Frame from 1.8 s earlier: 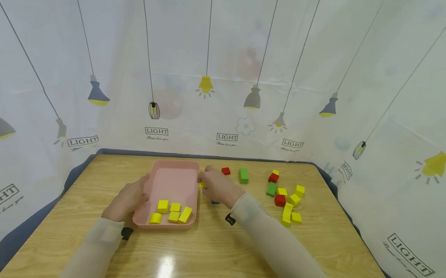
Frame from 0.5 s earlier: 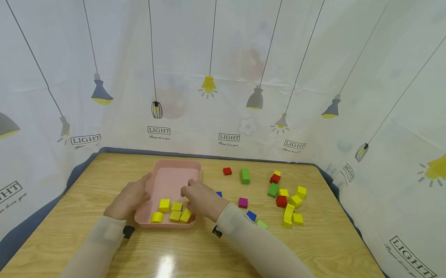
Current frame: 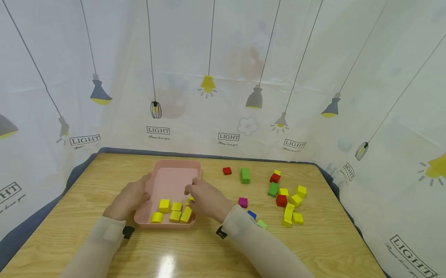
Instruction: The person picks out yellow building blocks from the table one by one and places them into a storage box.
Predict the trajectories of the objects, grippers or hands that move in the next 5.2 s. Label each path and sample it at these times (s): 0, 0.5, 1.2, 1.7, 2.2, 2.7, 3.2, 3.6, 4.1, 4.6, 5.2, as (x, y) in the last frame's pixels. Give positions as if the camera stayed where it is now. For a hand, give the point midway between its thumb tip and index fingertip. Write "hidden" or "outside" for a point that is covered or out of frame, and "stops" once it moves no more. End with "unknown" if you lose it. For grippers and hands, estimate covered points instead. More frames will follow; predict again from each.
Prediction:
small yellow cube block: (277, 172) (277, 172) hidden hidden hidden (272, 175) (268, 176) (265, 176) (250, 176) (235, 178) (213, 185)
right hand: (190, 197) (215, 186) (267, 172) (268, 175) (267, 176) (267, 174) (264, 175) (259, 177) (246, 175) (231, 177) (211, 183)

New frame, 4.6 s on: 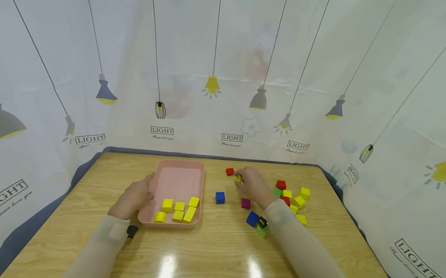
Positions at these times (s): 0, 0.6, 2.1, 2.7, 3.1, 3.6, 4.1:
small yellow cube block: (238, 178) (216, 186) (191, 192) stops
right hand: (234, 178) (214, 183) (204, 189) (245, 181) (272, 177) (293, 182) (295, 186)

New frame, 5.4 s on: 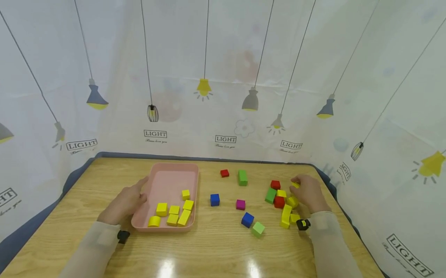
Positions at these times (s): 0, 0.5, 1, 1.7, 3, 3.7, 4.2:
yellow cube block: (295, 185) (279, 181) (245, 176) (202, 180) (176, 200) stops
right hand: (288, 181) (272, 177) (240, 174) (200, 179) (179, 194) (216, 189) (252, 183)

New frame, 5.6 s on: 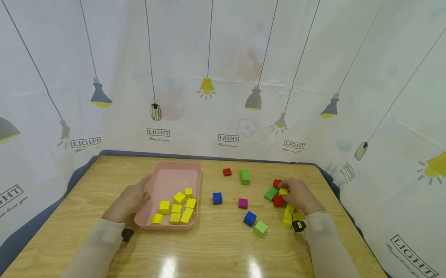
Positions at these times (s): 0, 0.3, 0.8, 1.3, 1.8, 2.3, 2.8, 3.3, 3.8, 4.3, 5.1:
yellow cube block: (283, 192) (283, 191) (282, 189) (265, 185) (229, 183) (195, 181) (165, 194) (167, 198) stops
right hand: (278, 189) (278, 188) (276, 185) (258, 182) (225, 180) (193, 179) (167, 191) (182, 189) (220, 188) (256, 184) (285, 188)

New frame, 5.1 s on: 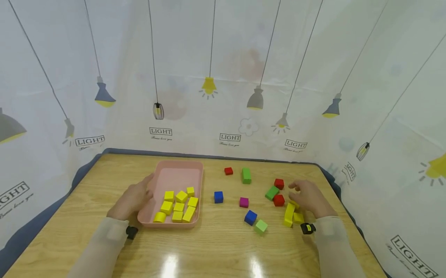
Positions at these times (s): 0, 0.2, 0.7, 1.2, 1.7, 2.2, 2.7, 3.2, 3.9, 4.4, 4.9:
yellow cube block: (295, 202) (295, 202) (294, 199) (293, 198) (292, 194) (282, 186) (257, 179) (225, 174) (193, 178) (190, 182) (192, 183)
right hand: (286, 188) (286, 191) (285, 195) (286, 195) (286, 191) (276, 184) (253, 177) (222, 173) (193, 177) (190, 179) (199, 178)

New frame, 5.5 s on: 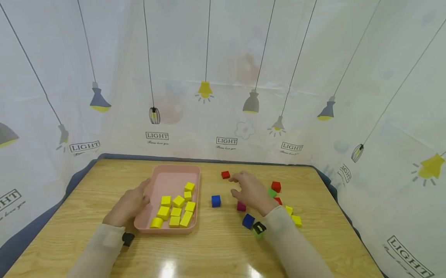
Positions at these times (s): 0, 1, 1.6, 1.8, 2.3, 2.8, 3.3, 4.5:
long yellow block: (289, 211) (289, 211) (289, 211) (284, 218) (284, 216) (284, 215) (285, 214) (276, 203)
right hand: (231, 184) (273, 198) (279, 207) (279, 208) (279, 214) (280, 213) (280, 211) (272, 199)

